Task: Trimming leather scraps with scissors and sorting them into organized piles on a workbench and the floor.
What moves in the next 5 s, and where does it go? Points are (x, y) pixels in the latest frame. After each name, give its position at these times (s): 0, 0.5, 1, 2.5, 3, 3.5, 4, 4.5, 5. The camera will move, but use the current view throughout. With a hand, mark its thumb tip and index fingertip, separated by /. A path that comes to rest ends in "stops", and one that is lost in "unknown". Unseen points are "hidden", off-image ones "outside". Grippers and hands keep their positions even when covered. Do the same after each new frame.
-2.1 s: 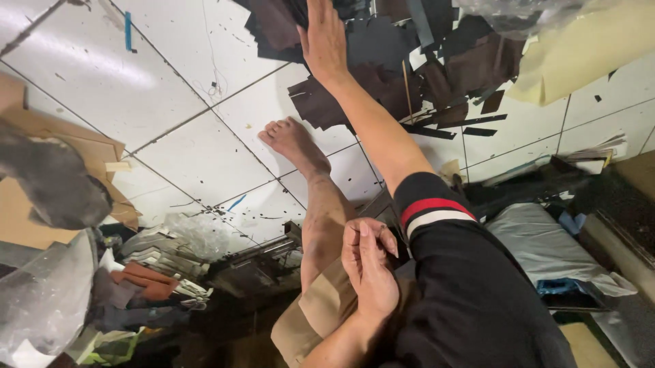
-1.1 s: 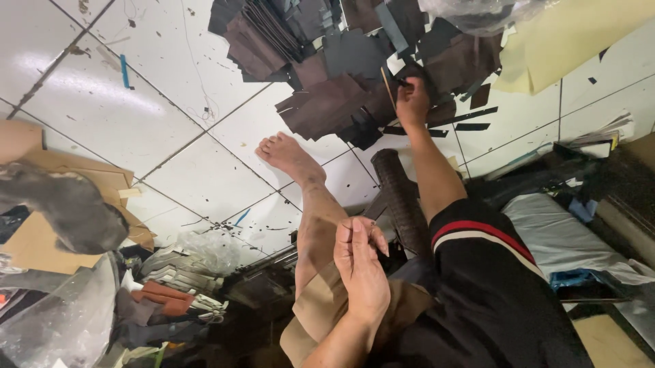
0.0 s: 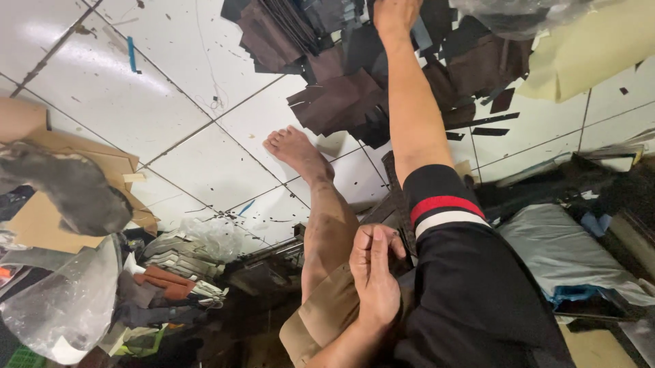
left hand: (376, 232)/(395, 241) (381, 221)/(398, 231) (381, 217)/(398, 226) outside outside outside outside outside outside

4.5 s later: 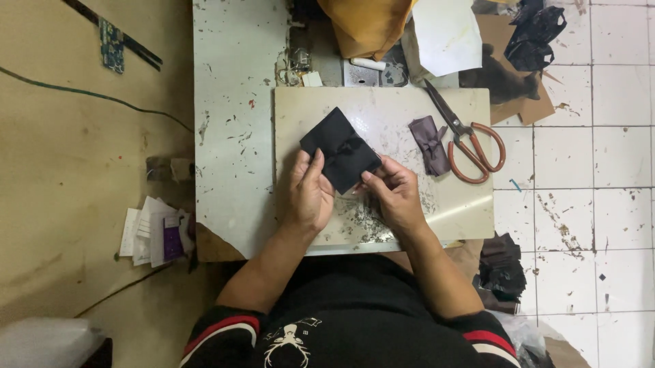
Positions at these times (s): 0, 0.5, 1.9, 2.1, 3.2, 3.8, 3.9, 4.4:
stack of black fabric squares: (341, 150) (359, 148) (363, 154) (366, 161) (376, 159) (365, 173) (364, 175) (371, 171)
left hand: (315, 152)/(316, 137) (339, 159)/(312, 130) (345, 158)/(356, 156) (338, 156)/(349, 155) (367, 197)/(357, 144) (367, 165)/(370, 168) (362, 163)/(367, 165) (355, 166)/(364, 167)
right hand: (363, 174)/(361, 162) (367, 164)/(371, 159) (371, 163)/(382, 138) (391, 152)/(401, 124) (368, 165)/(379, 143) (382, 162)/(378, 157) (383, 163)/(379, 160) (386, 167)/(393, 152)

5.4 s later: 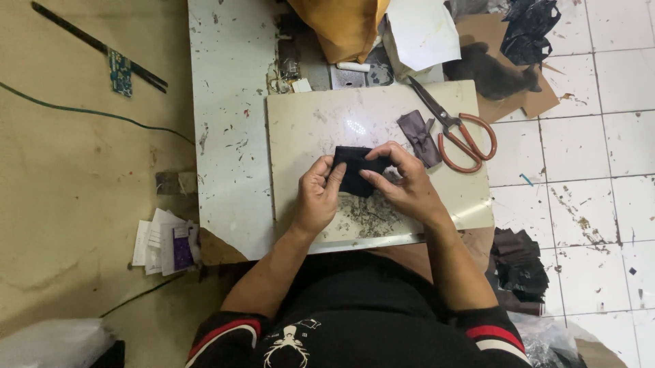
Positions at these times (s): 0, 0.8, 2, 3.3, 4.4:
stack of black fabric squares: (358, 170) (352, 158) (323, 127) stops
stack of purple-brown fabric squares: (420, 138) (420, 138) (369, 160) (364, 140) (383, 114)
left hand: (344, 164)/(352, 165) (339, 152)/(346, 154) (362, 149)/(364, 145) (346, 140)/(345, 127) (378, 167)/(375, 171)
right hand: (362, 172)/(364, 154) (373, 159)/(378, 157) (368, 158)/(362, 154) (384, 137)/(382, 135) (375, 183)/(387, 178)

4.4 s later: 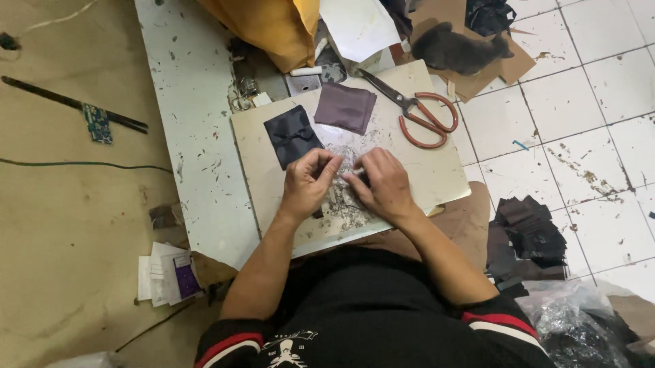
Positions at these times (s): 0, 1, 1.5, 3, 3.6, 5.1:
left hand: (343, 159)/(341, 163) (378, 179)/(381, 177) (441, 188)/(431, 196) (517, 287)/(521, 284) (549, 296)/(546, 295) (586, 328)/(584, 328)
right hand: (347, 176)/(358, 168) (443, 206)/(404, 159) (504, 250)/(494, 203) (509, 284)/(497, 282) (508, 297)/(509, 295) (470, 300)/(473, 304)

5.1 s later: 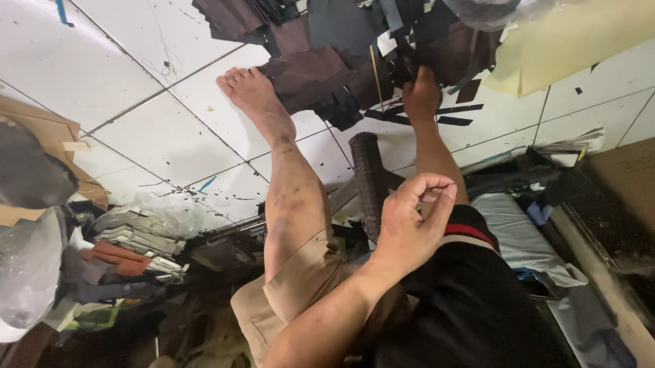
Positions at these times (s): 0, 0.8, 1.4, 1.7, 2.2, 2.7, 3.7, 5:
bunch of brown strips: (407, 66) (367, 158) (383, 162) (371, 164) (365, 156) (366, 163) (378, 166) outside
bunch of blue and black strips: hidden hidden hidden hidden hidden (398, 5) (410, 11) outside
single brown strip: hidden hidden hidden (419, 30) (381, 154) hidden hidden hidden
left hand: (453, 191)/(453, 187) (384, 173)/(378, 170) (391, 173)/(388, 167) (379, 170)/(379, 162) (364, 172)/(359, 157) (382, 177)/(372, 163) (389, 185)/(372, 163) outside
right hand: (407, 86)/(416, 75) (405, 154)/(379, 120) (418, 9)/outside (424, 48)/(415, 37) (397, 177)/(392, 163) (396, 32)/(418, 18) (403, 24)/(421, 10) outside

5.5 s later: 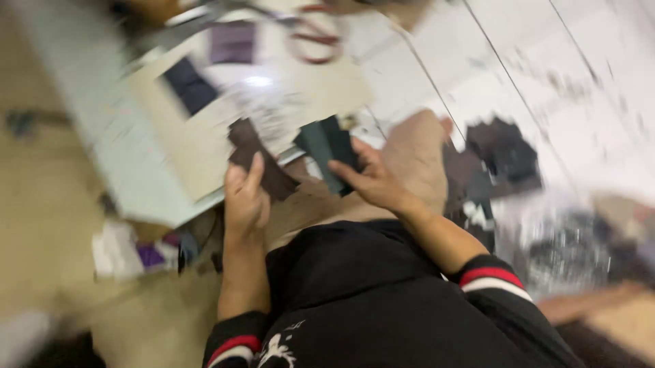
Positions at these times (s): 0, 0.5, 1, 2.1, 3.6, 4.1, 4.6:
bunch of brown strips: (258, 158) (194, 146) (183, 125) stops
bunch of blue and black strips: (329, 151) (239, 125) (236, 98) (233, 81) stops
teal-blue strip: hidden hidden hidden (266, 80) (299, 80) (299, 80) (311, 92)
black strip: hidden hidden hidden (300, 85) hidden (325, 58) (334, 58)
left hand: (256, 153)/(253, 138) (195, 138)/(171, 127) (184, 126)/(143, 112) (263, 83)/(264, 83) (262, 99)/(260, 96) (271, 97)/(265, 86) (315, 113)/(313, 108)
right hand: (328, 163)/(326, 147) (235, 135)/(238, 127) (233, 110)/(233, 95) (297, 68)/(303, 78) (336, 68)/(324, 64) (331, 61)/(328, 46) (342, 59)/(341, 44)

